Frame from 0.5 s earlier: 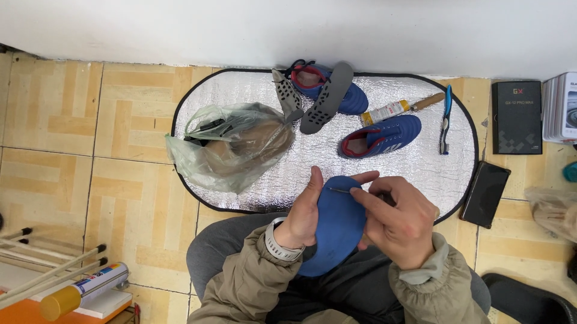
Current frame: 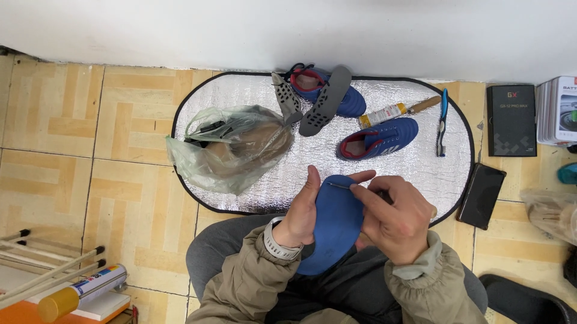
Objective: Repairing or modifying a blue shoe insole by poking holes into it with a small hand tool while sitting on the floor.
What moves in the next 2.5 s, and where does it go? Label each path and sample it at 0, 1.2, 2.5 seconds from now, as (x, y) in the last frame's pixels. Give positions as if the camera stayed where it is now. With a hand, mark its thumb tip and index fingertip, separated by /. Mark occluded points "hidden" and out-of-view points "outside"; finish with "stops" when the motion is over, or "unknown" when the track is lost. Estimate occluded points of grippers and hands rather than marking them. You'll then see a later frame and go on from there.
blue shoe insole: (334, 223) (313, 261) (297, 264)
small metal poking tool: (346, 187) (301, 264) (309, 252)
left hand: (305, 163)/(371, 169) (261, 249)/(334, 214) (262, 255)/(316, 210)
right hand: (372, 193)/(349, 192) (322, 284)/(311, 271) (313, 272)/(309, 263)

